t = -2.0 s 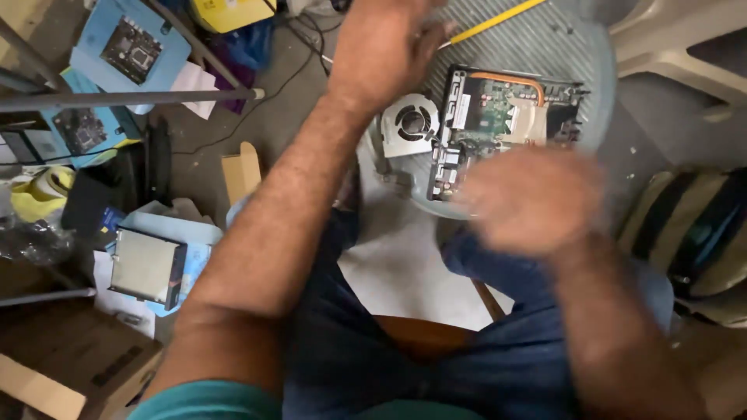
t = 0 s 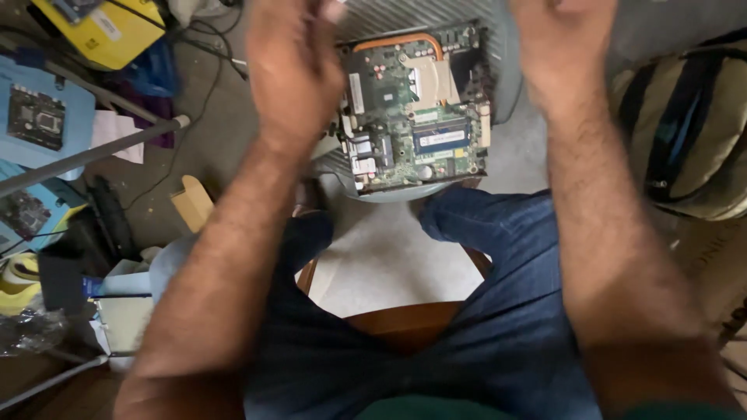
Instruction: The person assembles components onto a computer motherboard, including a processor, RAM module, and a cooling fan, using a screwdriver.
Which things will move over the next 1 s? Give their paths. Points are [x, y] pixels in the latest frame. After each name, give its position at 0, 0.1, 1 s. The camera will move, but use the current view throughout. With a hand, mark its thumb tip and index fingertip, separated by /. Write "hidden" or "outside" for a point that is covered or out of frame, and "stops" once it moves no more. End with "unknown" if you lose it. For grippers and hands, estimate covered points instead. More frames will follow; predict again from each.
left hand: [321, 18]/[319, 2] [353, 28]/[352, 18] [357, 38]/[354, 28]

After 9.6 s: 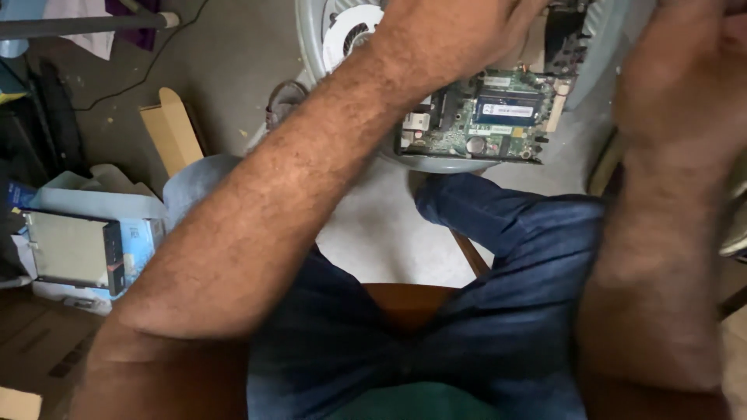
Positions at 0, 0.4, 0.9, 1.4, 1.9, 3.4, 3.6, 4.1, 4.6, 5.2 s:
long screwdriver with yellow sleeve: hidden hidden [642, 22] [642, 17] [650, 19] [662, 23] [665, 36] [674, 22] [671, 21] [666, 11]
right hand: outside [703, 19]/[668, 5] [679, 38]/[636, 33] [660, 62]/[624, 39] [660, 59]/[632, 54] [640, 44]/[603, 45] [659, 40]/[635, 36] [672, 19]/[640, 20] [640, 37]/[637, 38] [639, 30]/outside

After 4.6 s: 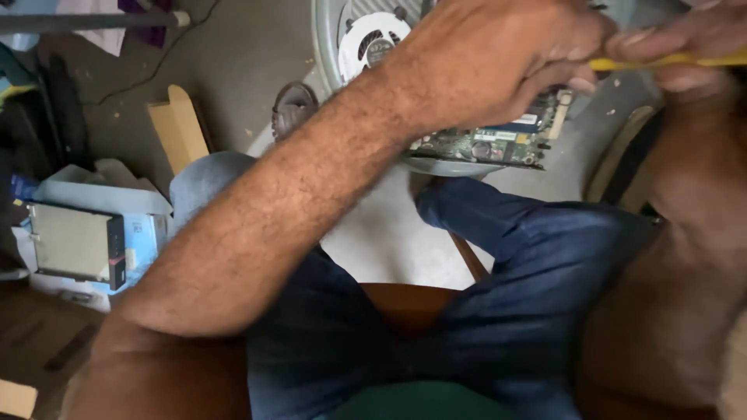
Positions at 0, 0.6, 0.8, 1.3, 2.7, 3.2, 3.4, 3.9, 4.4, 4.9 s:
long screwdriver with yellow sleeve: [683, 61] [680, 53] [669, 52] [674, 65] [687, 68] [689, 63] [694, 61] [725, 57] [740, 45] outside
left hand: [593, 81]/[572, 70] [576, 95]/[562, 59] [574, 91]/[561, 66] [586, 91]/[562, 68] [581, 83]/[584, 66] [579, 92]/[574, 64] [577, 93]/[582, 52] [534, 155]/[552, 97] [538, 147]/[535, 91] [534, 143]/[525, 97]
right hand: [653, 75]/[649, 75] [652, 71]/[674, 41] [634, 76]/[669, 44] [627, 78]/[676, 45] [646, 59]/[720, 36] [633, 59]/[703, 35] [679, 57]/[744, 35] [693, 71]/[743, 54] [693, 74]/[737, 58] [703, 73]/[744, 56]

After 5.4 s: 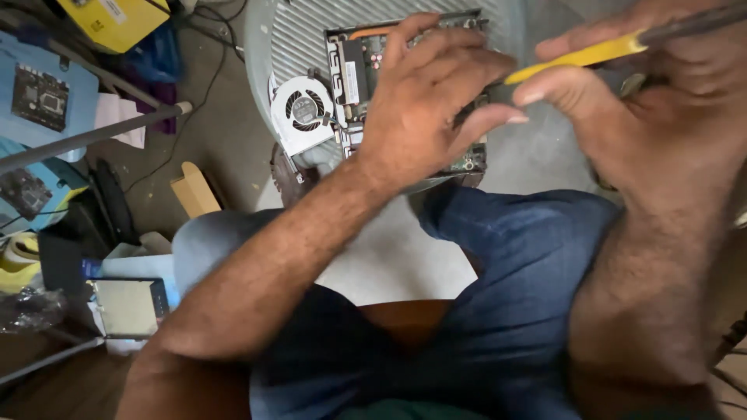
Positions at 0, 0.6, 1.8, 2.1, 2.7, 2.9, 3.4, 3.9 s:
long screwdriver with yellow sleeve: [584, 57] [609, 65] [612, 55] [618, 65] [624, 66] [638, 68] [614, 65] [622, 70]
left hand: [511, 121]/[501, 73] [560, 96]/[561, 65] [567, 94]/[562, 63] [567, 99]/[571, 66] [552, 95]/[554, 78] [549, 95]/[558, 78] [554, 98]/[558, 72] [554, 102]/[554, 76]
right hand: [540, 89]/[573, 71] [597, 68]/[647, 39] [621, 69]/[677, 33] [613, 67]/[675, 25] [593, 77]/[632, 59] [618, 67]/[648, 61] [617, 50]/[674, 52] [615, 85]/[679, 51]

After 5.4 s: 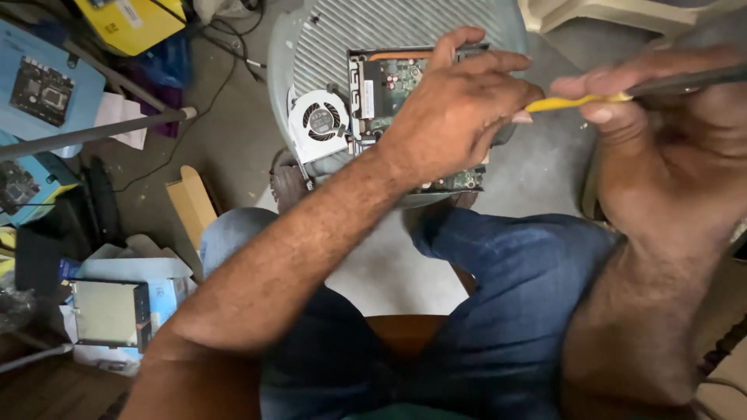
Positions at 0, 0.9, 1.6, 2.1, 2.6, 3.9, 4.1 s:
long screwdriver with yellow sleeve: [586, 100] [578, 90] [583, 96] [581, 96] hidden [420, 19] [421, 20]
left hand: [522, 118]/[531, 101] [526, 120]/[521, 97] [523, 123]/[519, 103] [530, 121]/[533, 96] outside [356, 39]/[364, 23] [359, 38]/[369, 23]
right hand: [583, 99]/[612, 80] [580, 96]/[603, 78] [587, 87]/[596, 86] [614, 107]/[687, 69] [568, 37]/outside [473, 143]/[489, 59] [467, 144]/[483, 60]

